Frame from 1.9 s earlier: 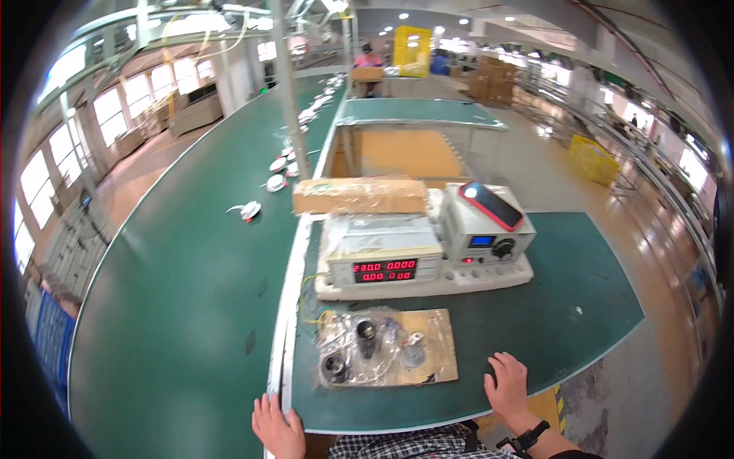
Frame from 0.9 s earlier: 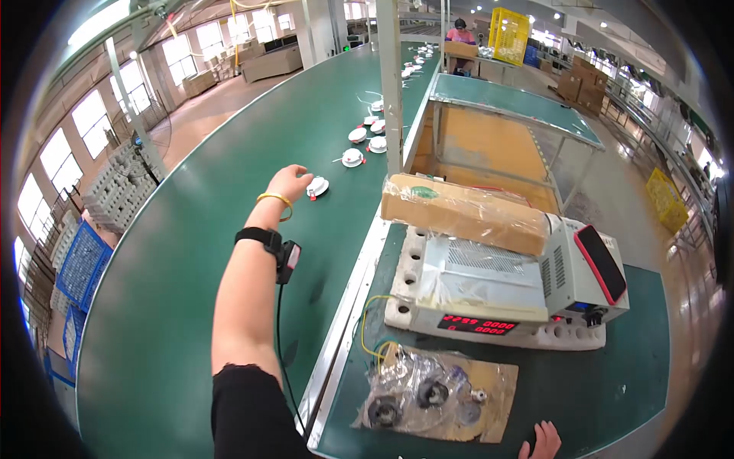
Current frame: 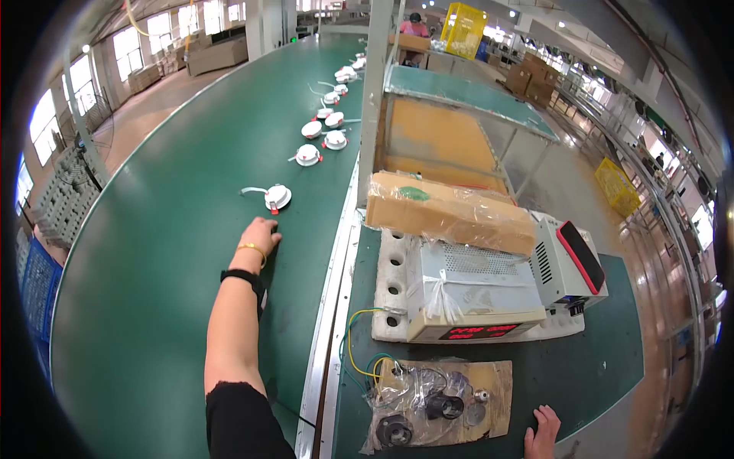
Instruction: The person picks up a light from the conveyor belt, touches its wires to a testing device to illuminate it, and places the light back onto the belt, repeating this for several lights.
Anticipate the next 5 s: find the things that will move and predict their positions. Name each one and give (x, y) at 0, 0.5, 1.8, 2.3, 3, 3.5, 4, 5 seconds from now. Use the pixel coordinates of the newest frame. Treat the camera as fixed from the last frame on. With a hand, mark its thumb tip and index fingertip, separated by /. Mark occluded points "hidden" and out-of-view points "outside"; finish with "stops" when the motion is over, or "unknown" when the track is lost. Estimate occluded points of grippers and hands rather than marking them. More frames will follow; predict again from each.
round white downlight with red clips and wire: (278, 197) (277, 197) outside outside outside outside outside (483, 453)
left hand: (279, 239)/(274, 226) (286, 207)/(266, 185) outside outside/(462, 446) outside outside outside outside/(486, 445)
right hand: (532, 432)/(539, 413) (531, 430)/(539, 410) outside (518, 455)/(510, 448) outside outside (525, 449)/(517, 439) (495, 415)/(495, 416)

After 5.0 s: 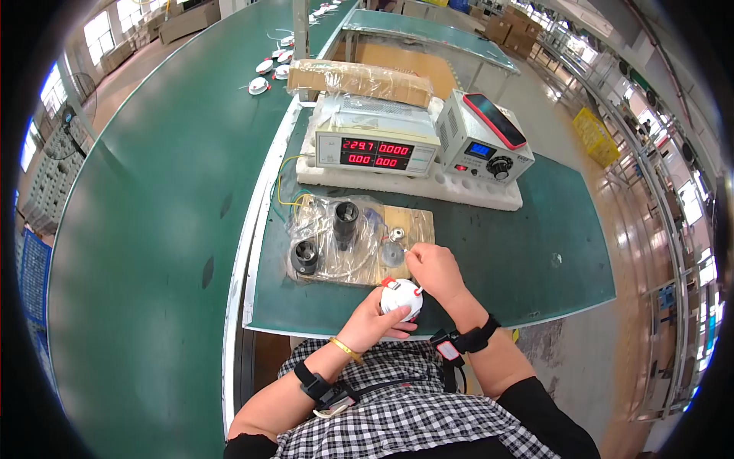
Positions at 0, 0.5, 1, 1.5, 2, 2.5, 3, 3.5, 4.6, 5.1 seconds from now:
round white downlight with red clips and wire: (401, 299) (398, 299) (400, 303) (404, 305) (405, 303) (403, 303) (406, 303) (406, 304) (421, 302) (416, 297)
left hand: (409, 308)/(406, 293) (403, 304)/(405, 290) (400, 301)/(406, 295) (404, 302)/(407, 293) (405, 304)/(409, 297) (402, 303)/(409, 299) (401, 302)/(408, 297) (402, 302)/(408, 299) (398, 297)/(410, 293) (378, 302)/(374, 268)
right hand: (410, 253)/(414, 261) (408, 252)/(414, 257) (409, 251)/(415, 258) (409, 251)/(415, 258) (408, 252)/(414, 259) (407, 252)/(413, 258) (408, 251)/(415, 259) (408, 252)/(414, 258) (409, 253)/(412, 255) (383, 303)/(383, 254)

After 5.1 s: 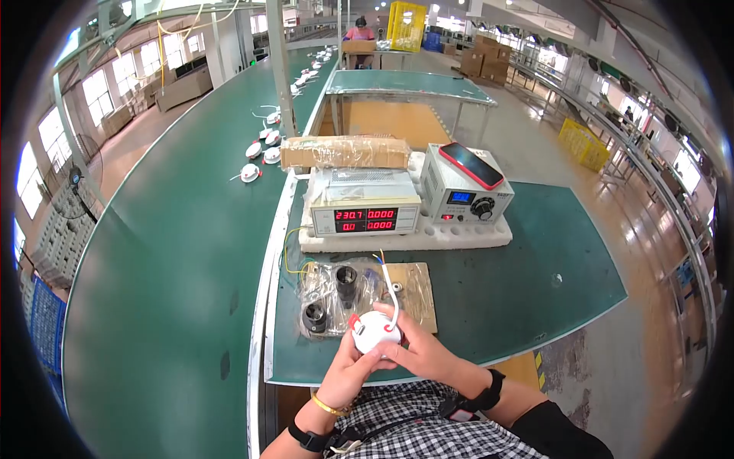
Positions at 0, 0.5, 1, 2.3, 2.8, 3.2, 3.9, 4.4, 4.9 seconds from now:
round white downlight with red clips and wire: (375, 333) (360, 339) (363, 343) hidden hidden hidden (200, 457) stops
round white downlight with red clips and wire: (250, 173) (250, 173) (250, 173) (250, 173) (250, 173) (251, 226) (402, 369) (392, 363) (394, 333)
left hand: (378, 348)/(373, 320) (346, 340)/(368, 321) (351, 346)/(365, 323) (198, 275)/(198, 273) (236, 178)/(226, 182) (220, 185)/(219, 179) (384, 299)/(387, 293) (378, 299)/(382, 300) (399, 346)/(388, 323)
right hand: (382, 347)/(378, 307) (372, 365)/(380, 303) (372, 363)/(379, 307) (447, 307)/(447, 296) (453, 317)/(456, 309) (451, 303)/(448, 298) (384, 324)/(382, 325) (392, 308)/(383, 314) (412, 290)/(405, 288)

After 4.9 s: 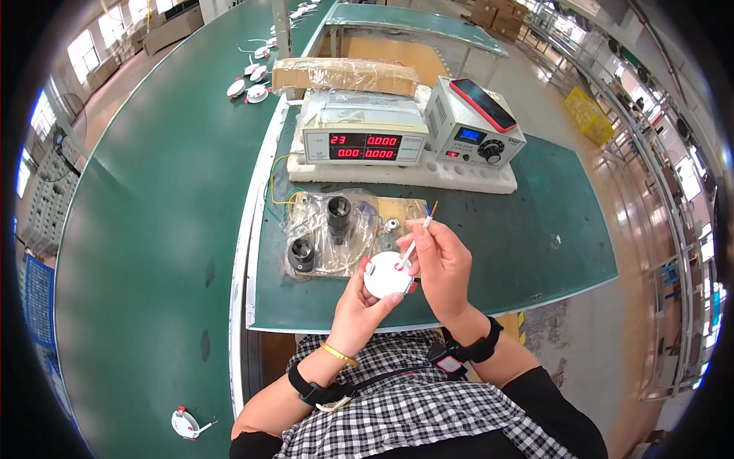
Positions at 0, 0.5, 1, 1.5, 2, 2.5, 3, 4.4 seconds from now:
round white downlight with red clips and wire: (389, 277) (406, 290) (399, 285) stops
left hand: (396, 293)/(383, 265) (409, 298)/(407, 286) (401, 288)/(406, 280) (398, 285)/(408, 290) (404, 293)/(409, 290) (403, 292)/(411, 291) (402, 291)/(409, 290) (383, 280)/(407, 285)
right hand: (418, 229)/(410, 226) (413, 240)/(419, 250) (406, 243)/(412, 249) (406, 243)/(412, 250) (407, 244)/(412, 250) (406, 245)/(411, 251) (405, 245)/(411, 251) (401, 240)/(405, 248)

